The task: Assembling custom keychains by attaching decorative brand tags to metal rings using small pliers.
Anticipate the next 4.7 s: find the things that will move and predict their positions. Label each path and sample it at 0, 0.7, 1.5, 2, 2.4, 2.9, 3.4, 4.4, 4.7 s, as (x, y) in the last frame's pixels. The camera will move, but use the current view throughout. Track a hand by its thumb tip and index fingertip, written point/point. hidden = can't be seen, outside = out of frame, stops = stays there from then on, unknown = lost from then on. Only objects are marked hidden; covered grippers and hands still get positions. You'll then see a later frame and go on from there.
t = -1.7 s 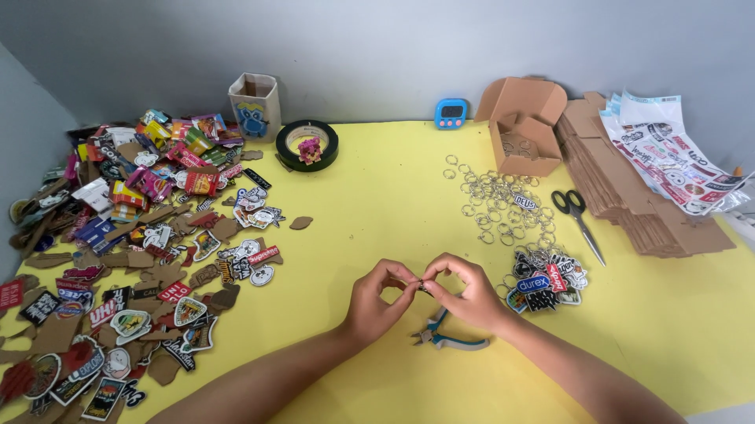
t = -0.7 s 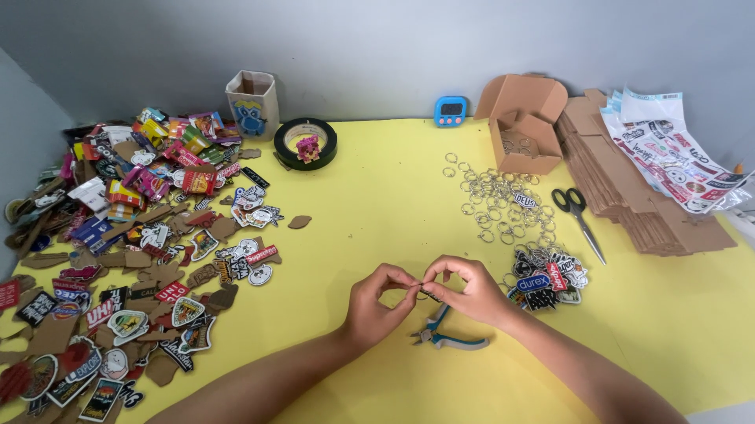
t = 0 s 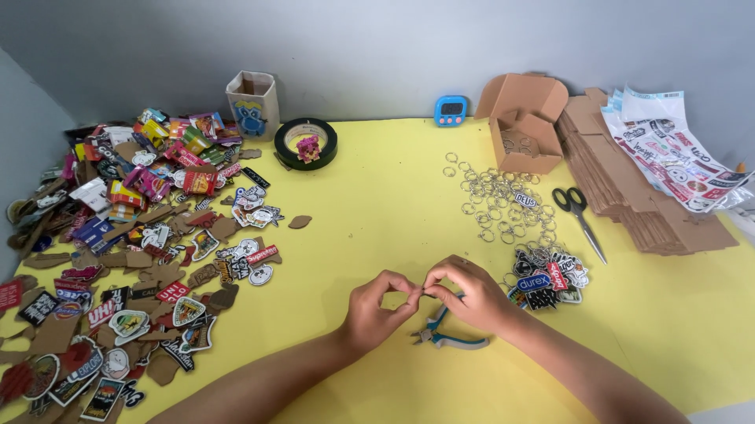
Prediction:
black Converse tag with key ring: (426, 292) (432, 301) (425, 307) stops
left hand: (417, 294)/(410, 291) (416, 296)/(400, 300) (409, 298)/(382, 313) (414, 291)/(399, 290) (415, 288)/(413, 285) (414, 289)/(417, 291) (416, 291)/(417, 292) stops

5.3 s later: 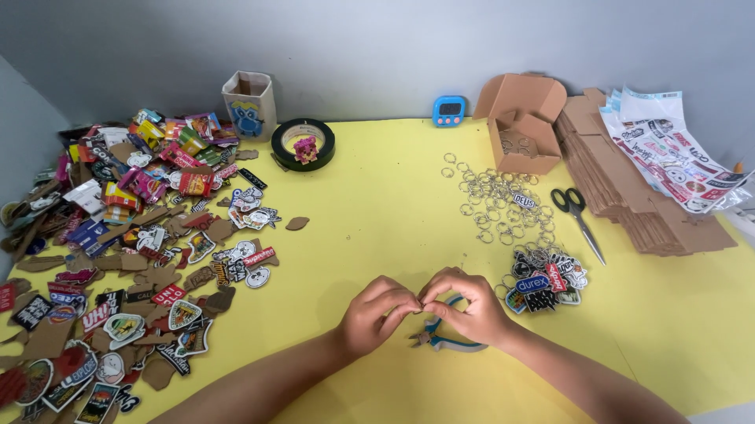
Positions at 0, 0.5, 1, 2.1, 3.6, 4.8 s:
left hand: (414, 306)/(418, 305) (411, 301)/(414, 302) (414, 304)/(416, 306) (411, 307)/(416, 307) (415, 302)/(416, 301) (414, 285)/(417, 287)
right hand: (423, 305)/(425, 303) (426, 306)/(421, 303) (423, 311)/(423, 306) (424, 307)/(425, 307) (426, 301)/(427, 299) (435, 375)/(432, 305)

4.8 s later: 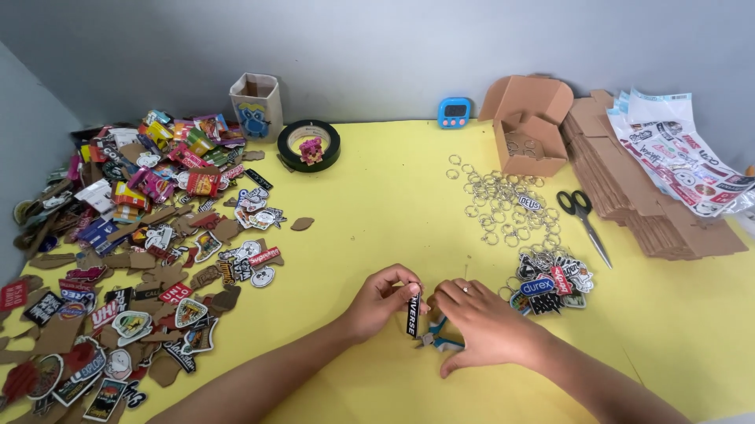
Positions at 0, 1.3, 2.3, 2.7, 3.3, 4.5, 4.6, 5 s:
black Converse tag with key ring: (413, 316) (399, 322) (398, 323) (399, 323) (405, 320) stops
small teal-handled pliers: (438, 339) (445, 290) (444, 293) (444, 293) (441, 296) stops
left hand: (418, 286)/(421, 288) (419, 292)/(417, 296) (418, 296)/(418, 299) stops
right hand: (439, 375)/(436, 306) (438, 286)/(443, 280) (440, 290)/(441, 281) (442, 289)/(440, 282) (435, 290)/(436, 289) stops

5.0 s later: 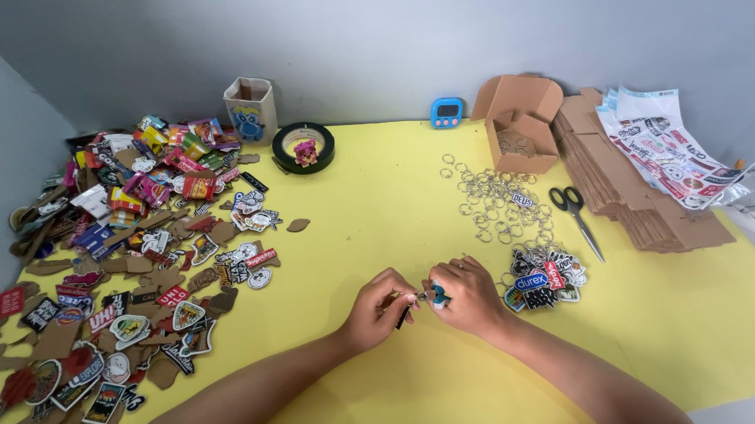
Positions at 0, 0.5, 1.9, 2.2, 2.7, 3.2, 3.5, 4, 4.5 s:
black Converse tag with key ring: (402, 317) (405, 320) (404, 321) (403, 320) (399, 323) (393, 321) (393, 321) (393, 321) (388, 297)
small teal-handled pliers: (436, 296) (438, 296) (439, 296) (437, 294) (438, 287) (439, 290) (438, 291) (437, 291) (421, 319)
left hand: (410, 295)/(414, 301) (413, 297)/(415, 306) (413, 296)/(414, 305) (412, 296)/(415, 303) (413, 290)/(414, 294) (416, 294)/(414, 299) (415, 296)/(414, 300) (415, 295)/(415, 298) (392, 264)/(401, 263)
right hand: (432, 284)/(435, 288) (429, 283)/(437, 287) (432, 282)/(439, 286) (427, 278)/(441, 286) (431, 283)/(434, 280) (433, 286)/(434, 278) (431, 287)/(434, 279) (430, 288)/(434, 280) (409, 341)/(406, 299)

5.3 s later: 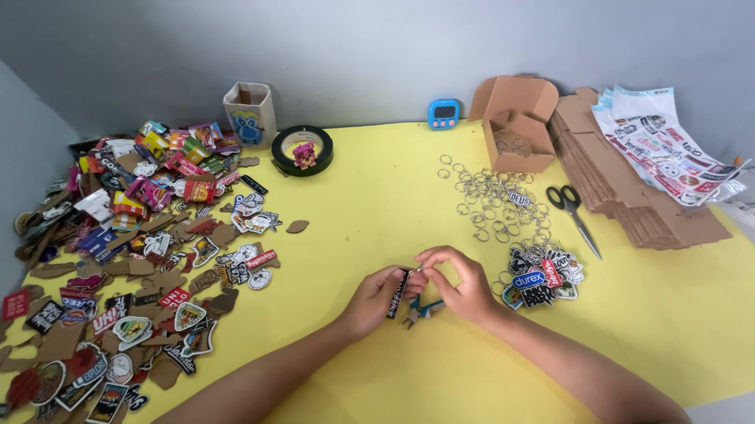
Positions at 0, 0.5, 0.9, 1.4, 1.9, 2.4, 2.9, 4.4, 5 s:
black Converse tag with key ring: (398, 294) (454, 283) (563, 270) (560, 277) stops
blue and red Dickies tag: (73, 317) (73, 317) (73, 317) (73, 317) (73, 317) (73, 317) hidden (163, 274) (187, 261)
left hand: (399, 270)/(421, 273) (408, 282)/(426, 278) (409, 281)/(425, 281) (387, 263)/(401, 261) (118, 238)/(145, 228) (79, 292)/(45, 281) (108, 269)/(98, 265) (166, 234)/(186, 221) (167, 215)/(187, 215)
right hand: (422, 270)/(423, 265) (469, 243)/(466, 242) (537, 244)/(536, 249) (413, 362)/(418, 360) (397, 382)/(398, 383) (393, 381)/(394, 381) stops

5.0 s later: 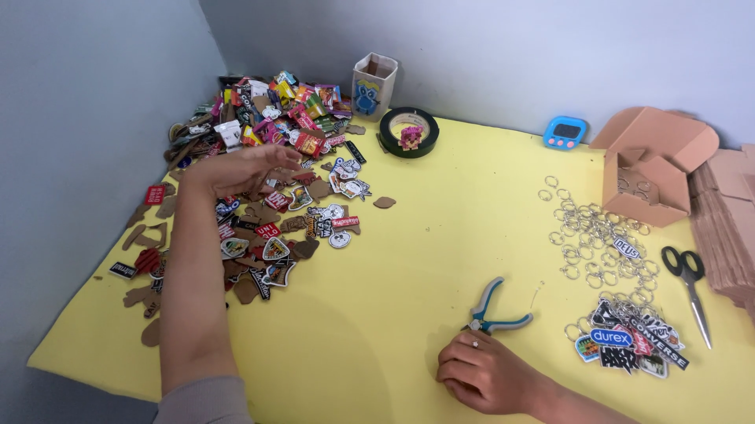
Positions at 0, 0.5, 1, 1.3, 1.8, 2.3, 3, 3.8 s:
dark purple logo tag: (226, 208) (228, 197) (229, 192) (243, 194) (257, 194) (257, 194) hidden hidden
left hand: (289, 157)/(302, 162) (235, 214)/(208, 192) (235, 193)/(233, 191) (241, 180)/(242, 186) (211, 198)/(224, 193) (239, 189)/(232, 188) (219, 173)/(229, 169) (217, 199)/(224, 188)

